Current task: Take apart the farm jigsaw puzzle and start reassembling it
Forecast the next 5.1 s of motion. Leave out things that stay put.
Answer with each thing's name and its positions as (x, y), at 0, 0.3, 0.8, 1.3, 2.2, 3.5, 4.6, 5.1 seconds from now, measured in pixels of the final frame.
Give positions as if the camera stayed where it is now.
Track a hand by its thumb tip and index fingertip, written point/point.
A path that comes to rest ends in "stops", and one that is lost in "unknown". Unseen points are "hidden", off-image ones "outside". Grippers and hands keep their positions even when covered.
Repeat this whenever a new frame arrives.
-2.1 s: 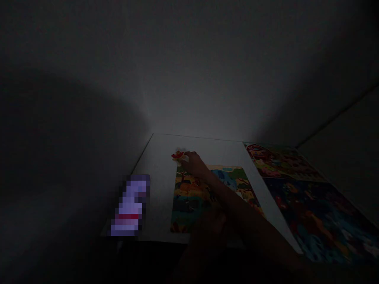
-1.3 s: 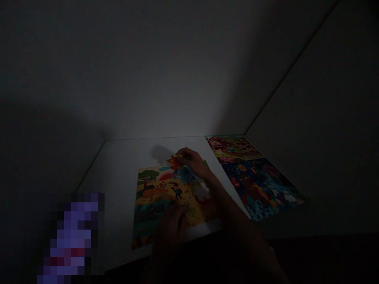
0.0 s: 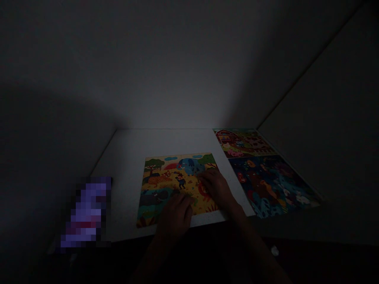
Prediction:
left hand: (186, 204)/(194, 203) (186, 205)/(195, 202) (186, 204)/(194, 202) (187, 204)/(194, 200) (171, 201)/(171, 186) (161, 201)/(165, 185) stops
right hand: (201, 177)/(197, 177) (201, 179)/(196, 177) (207, 194)/(203, 184) (211, 197)/(205, 190) (206, 195)/(203, 183) (210, 201)/(210, 187) (214, 195)/(212, 185) (229, 139)/(235, 136)

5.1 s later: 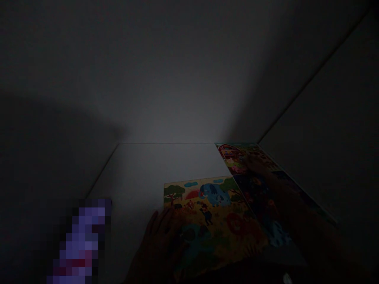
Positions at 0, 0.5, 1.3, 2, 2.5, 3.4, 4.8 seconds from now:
yellow safari jigsaw puzzle: (207, 217) (207, 217) (207, 217) (207, 217) (207, 217) (207, 217) (263, 206)
farm jigsaw puzzle: (246, 158) (227, 159) (188, 161) stops
dark blue ocean jigsaw puzzle: (277, 203) (277, 203) (277, 203) (262, 181) (244, 157) stops
left hand: (181, 239)/(184, 216) (182, 239)/(184, 219) (180, 237)/(183, 218) (178, 241)/(183, 220) (176, 238)/(181, 214) (175, 229)/(185, 207) (247, 219)/(244, 196)

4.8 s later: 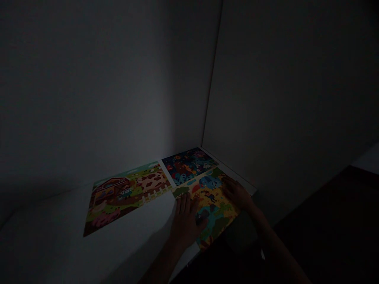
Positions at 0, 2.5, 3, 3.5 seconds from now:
farm jigsaw puzzle: (127, 194) (131, 212) (129, 214) (127, 217)
left hand: (205, 219)/(198, 199) (97, 200)/(97, 208) (88, 208)/(91, 210) (80, 211)/(87, 216)
right hand: (223, 188)/(221, 180) (156, 183)/(159, 184) (157, 183)/(158, 185) (156, 181)/(159, 189)

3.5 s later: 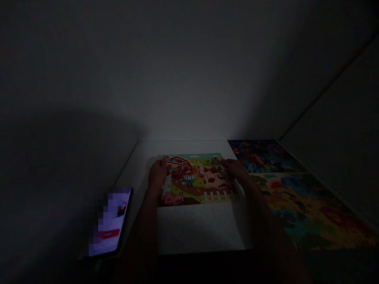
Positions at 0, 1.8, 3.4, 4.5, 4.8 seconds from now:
farm jigsaw puzzle: (193, 179) (193, 177) (194, 178) (198, 171) (196, 170)
red barn puzzle piece: (165, 169) (150, 154) stops
right hand: (220, 159)/(221, 167) (230, 181)/(231, 180) (222, 197)/(224, 177) (207, 189)/(202, 190) (197, 195)/(196, 183)

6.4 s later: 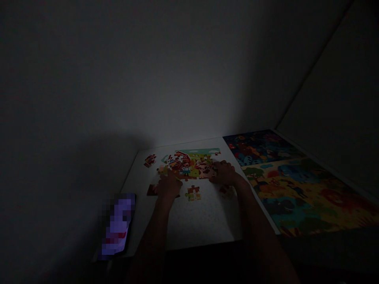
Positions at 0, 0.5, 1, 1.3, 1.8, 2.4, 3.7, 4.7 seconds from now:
farm jigsaw puzzle: (194, 165) (194, 168) (192, 168) (192, 168) (193, 168) (193, 169) (193, 172) (191, 175)
left hand: (179, 182)/(171, 171) (174, 174)/(175, 172) (165, 174)/(165, 175) (178, 177)/(175, 174) (186, 171)/(187, 171) (193, 170)/(194, 171) (197, 181)/(198, 174) (179, 170)/(176, 166)
right hand: (211, 180)/(214, 166) (212, 171)/(211, 162) (219, 160)/(222, 162) (203, 168)/(208, 164) (202, 176)/(208, 164) (202, 167)/(210, 164) (215, 183)/(213, 175) (199, 161)/(202, 161)

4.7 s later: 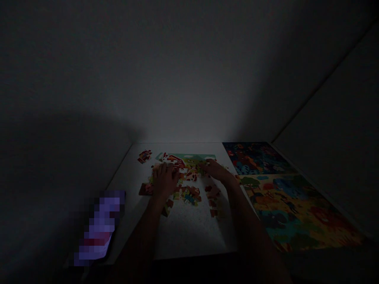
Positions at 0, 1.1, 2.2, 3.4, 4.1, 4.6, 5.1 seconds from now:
farm jigsaw puzzle: (188, 177) (187, 183) (187, 194) stops
blue sky corner puzzle piece: hidden (202, 163) (207, 163) (212, 160) hidden hidden (211, 165)
left hand: (176, 170)/(173, 166) (177, 163)/(177, 158) (192, 163)/(190, 159) (179, 180)/(181, 170) (178, 168)/(179, 168) (188, 180)/(190, 166) (187, 183)/(191, 170)
right hand: (198, 164)/(200, 164) (200, 167)/(204, 159) (199, 157)/(201, 158) (208, 157)/(210, 155) (201, 166)/(197, 161) unknown

